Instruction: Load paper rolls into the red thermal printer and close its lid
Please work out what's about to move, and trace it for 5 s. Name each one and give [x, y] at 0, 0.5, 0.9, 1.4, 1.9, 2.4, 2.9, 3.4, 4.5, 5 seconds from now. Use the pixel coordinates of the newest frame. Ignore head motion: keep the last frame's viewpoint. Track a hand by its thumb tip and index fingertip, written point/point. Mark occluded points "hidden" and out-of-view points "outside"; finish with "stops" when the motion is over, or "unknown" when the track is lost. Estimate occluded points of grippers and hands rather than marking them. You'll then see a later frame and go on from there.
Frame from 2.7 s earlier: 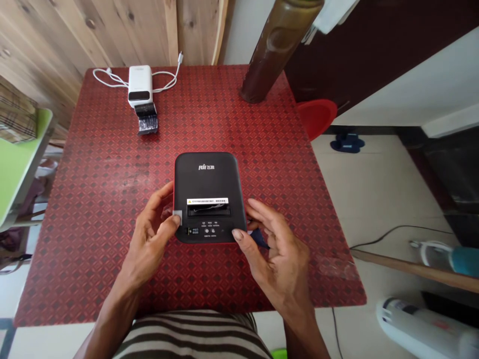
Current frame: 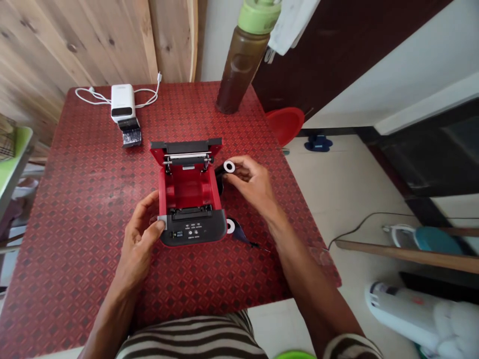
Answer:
black lid of the red thermal printer: [186, 152] [186, 152] [186, 152] [186, 152] [186, 152] [186, 152] [186, 152] [186, 152] [189, 156] [190, 183]
black paper roll with white end: [231, 226] [231, 226] [230, 226] [244, 217] [182, 194] [187, 196] [182, 194] [184, 195] [185, 196] hidden
left hand: [161, 217]/[159, 193] [161, 218]/[159, 193] [162, 217]/[160, 192] [163, 217]/[161, 192] [166, 216]/[163, 193] [167, 216]/[165, 194] [167, 216]/[164, 193] [167, 216]/[163, 193] [147, 148]/[165, 145] [171, 203]/[163, 180]
right hand: [222, 177]/[224, 167] [233, 191]/[231, 175] [229, 228]/[220, 220] [242, 224]/[228, 207] [196, 191]/[189, 197] [191, 187]/[185, 195] [193, 211]/[190, 218] [184, 214]/[185, 223] [193, 219]/[180, 219] [196, 223]/[181, 223]

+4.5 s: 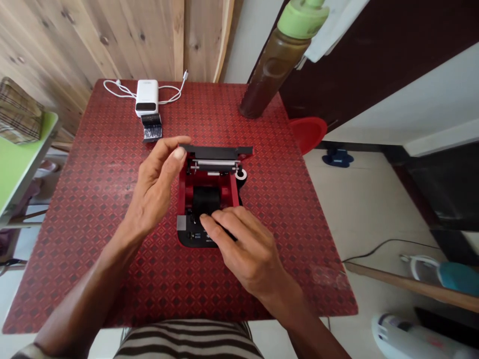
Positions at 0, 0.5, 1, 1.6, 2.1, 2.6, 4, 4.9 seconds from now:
black lid of the red thermal printer: [216, 158] [210, 184] [210, 185] [215, 153] stops
black paper roll with white end: [206, 197] hidden hidden hidden hidden [206, 194] [203, 197] [252, 232]
left hand: [179, 145]/[194, 143] [191, 203]/[182, 178] [191, 204]/[185, 179] [182, 215]/[179, 191] [186, 211]/[182, 188] [183, 213]/[180, 190] [185, 214]/[181, 192] [180, 213]/[178, 191]
right hand: [213, 222]/[199, 220] [215, 226]/[200, 224] [219, 220]/[214, 204] [234, 243]/[252, 212] [233, 242]/[253, 213] [246, 231]/[248, 211] [204, 187]/[197, 188] [250, 236]/[244, 228]

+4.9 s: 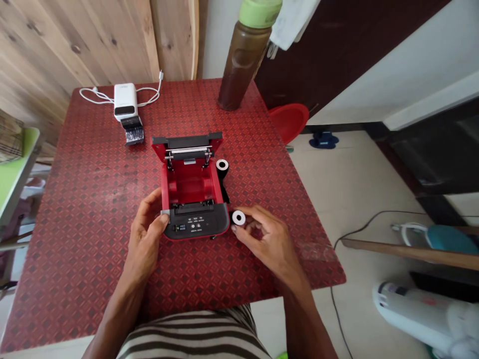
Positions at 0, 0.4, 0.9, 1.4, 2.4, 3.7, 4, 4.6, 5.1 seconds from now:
black lid of the red thermal printer: [188, 147] [188, 147] [188, 147] [188, 147] [188, 147] [188, 147] [188, 147] [188, 147] [191, 178]
black paper roll with white end: [222, 168] [222, 168] [222, 168] [226, 162] [185, 188] [189, 190] [189, 191] [189, 192] hidden
black paper roll with white end: [238, 219] [230, 213] [231, 213] [231, 213] hidden hidden hidden hidden hidden
left hand: [165, 210]/[163, 190] [165, 211]/[163, 190] [165, 211]/[163, 190] [167, 211]/[163, 189] [170, 211]/[167, 191] [168, 211]/[165, 191] [167, 211]/[165, 191] [133, 138]/[153, 139] [171, 194]/[162, 175]
right hand: [237, 224]/[230, 217] [230, 221]/[222, 207] [252, 184]/[247, 182] [223, 170]/[221, 161] [194, 189]/[188, 194] [206, 199]/[194, 218] [207, 197]/[198, 216] [209, 207]/[198, 214] [209, 215]/[199, 218]

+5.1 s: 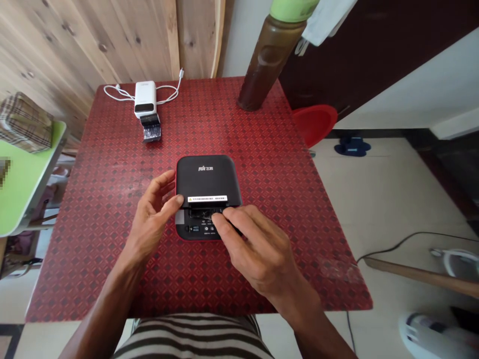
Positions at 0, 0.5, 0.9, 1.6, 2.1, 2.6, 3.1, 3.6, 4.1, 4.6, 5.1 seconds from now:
black lid of the red thermal printer: [207, 178] [206, 179] [207, 148] stops
black paper roll with white end: hidden hidden hidden hidden [204, 193] [204, 193] [201, 192] [244, 181] [250, 165] [242, 179] [241, 178]
left hand: [186, 194]/[178, 173] [187, 196]/[181, 174] [180, 198]/[179, 180] [180, 211]/[179, 185] [183, 208]/[180, 184] [184, 210]/[179, 185] [183, 211]/[179, 186] [182, 210]/[179, 186] stops
right hand: [225, 219]/[213, 221] [219, 215]/[213, 198] [229, 222]/[224, 199] [233, 231]/[247, 198] [230, 232]/[251, 199] [214, 191]/[202, 194] [203, 182]/[194, 183] [240, 184]/[242, 177] [242, 169]/[254, 167] [238, 188]/[240, 175] [241, 223]/[232, 214]

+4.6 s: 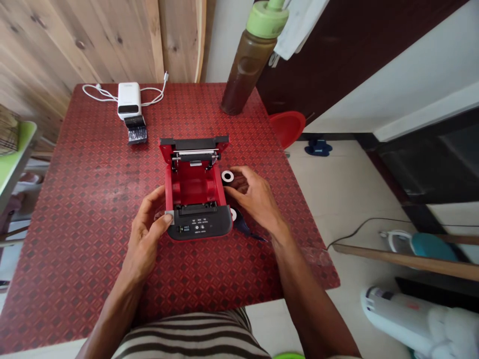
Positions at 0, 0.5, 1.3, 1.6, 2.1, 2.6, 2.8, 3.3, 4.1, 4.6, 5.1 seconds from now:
black lid of the red thermal printer: [195, 149] [195, 149] [195, 149] [195, 149] [195, 149] [195, 149] [195, 149] [195, 149] [195, 180] stops
black paper roll with white end: [233, 214] [232, 215] [191, 193] [192, 193] [189, 193] [190, 192] [192, 193] [194, 195] hidden hidden hidden
left hand: [168, 213]/[165, 188] [168, 212]/[164, 188] [173, 212]/[168, 189] [173, 210]/[169, 189] [173, 210]/[169, 190] [173, 212]/[169, 190] [173, 212]/[169, 189] [154, 161]/[162, 156] [176, 199]/[170, 176] [168, 200]/[168, 183] [171, 211]/[168, 189]
right hand: [224, 187]/[226, 175] [229, 220]/[220, 213] [199, 191]/[190, 197] [196, 186]/[188, 192] [195, 200]/[187, 205] [195, 204]/[190, 213] [197, 204]/[197, 219] [203, 215]/[197, 221] [205, 216]/[197, 218] [211, 220]/[203, 208] [219, 230]/[231, 205]

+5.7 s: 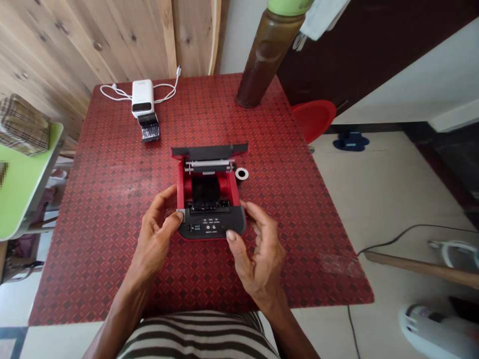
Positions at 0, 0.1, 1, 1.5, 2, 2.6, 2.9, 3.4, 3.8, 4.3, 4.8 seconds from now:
black lid of the red thermal printer: [210, 156] [206, 147] stops
black paper roll with white end: [241, 176] [241, 176] [241, 176] [241, 176] [241, 176] [241, 176] [241, 176] [241, 176] [282, 179] [205, 188] [200, 188]
black paper roll with white end: [205, 188] [205, 188] [202, 191] [202, 191] [231, 188] [247, 221] [246, 224] [248, 225] [248, 225] hidden hidden
left hand: [184, 208]/[181, 187] [183, 209]/[179, 188] [183, 210]/[180, 189] [174, 207]/[179, 189] [175, 208]/[179, 190] [174, 208]/[178, 190] [174, 207]/[178, 190] [175, 208]/[178, 191] stops
right hand: [230, 232]/[247, 203] [235, 227]/[250, 198] [205, 185]/[202, 190] [202, 183]/[198, 187] [230, 193]/[228, 185] [244, 228]/[242, 221] [244, 234]/[241, 215] [238, 183]/[237, 169] [268, 190]/[268, 176] [214, 193]/[207, 189] [207, 185]/[201, 186]

